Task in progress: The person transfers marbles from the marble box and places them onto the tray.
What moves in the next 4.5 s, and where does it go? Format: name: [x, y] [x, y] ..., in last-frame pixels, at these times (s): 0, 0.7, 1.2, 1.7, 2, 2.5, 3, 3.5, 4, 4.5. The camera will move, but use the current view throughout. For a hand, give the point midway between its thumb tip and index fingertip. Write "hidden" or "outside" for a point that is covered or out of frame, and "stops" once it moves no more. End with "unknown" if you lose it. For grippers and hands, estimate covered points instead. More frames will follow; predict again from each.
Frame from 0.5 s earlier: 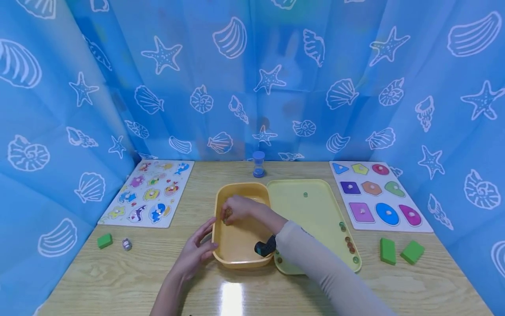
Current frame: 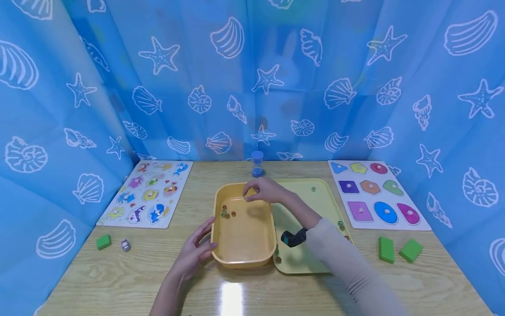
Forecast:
green marble: [245, 197] [329, 196] stops
green marble: [223, 214] [223, 214] [223, 214] [223, 214] [223, 214] [222, 204] [225, 199] [290, 195] [341, 223] [341, 223]
right hand: [250, 196] [299, 193] [244, 209] [231, 216] [231, 211] [227, 206] [233, 198] [291, 194] [288, 188] [236, 192]

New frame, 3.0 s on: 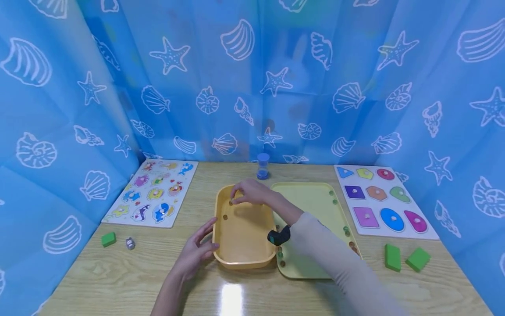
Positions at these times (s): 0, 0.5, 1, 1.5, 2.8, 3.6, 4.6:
green marble: [231, 200] [296, 199] [347, 228] stops
green marble: [239, 202] [239, 202] [239, 202] [239, 202] [293, 197] [311, 206] hidden
green marble: hidden [237, 204] [237, 204] [237, 204] [237, 204] [237, 204] [247, 192]
right hand: [238, 199] [296, 197] [294, 191] [242, 194] [293, 195] [256, 190] [248, 192]

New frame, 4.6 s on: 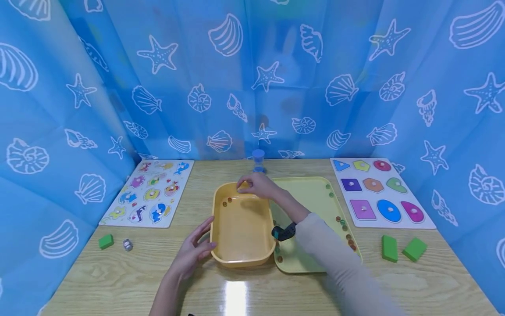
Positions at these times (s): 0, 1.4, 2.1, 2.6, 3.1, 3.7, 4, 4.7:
green marble: [239, 190] [303, 212] hidden hidden hidden hidden hidden hidden
red marble: [230, 199] [230, 199] [231, 201] [273, 189] [297, 204] [297, 204] hidden hidden
red marble: [225, 204] [225, 204] [225, 204] [225, 204] [225, 204] [225, 204] [226, 205] [286, 193]
right hand: [243, 189] [229, 193] [236, 201] [274, 189] [287, 190] [231, 200] [231, 204] [287, 191]

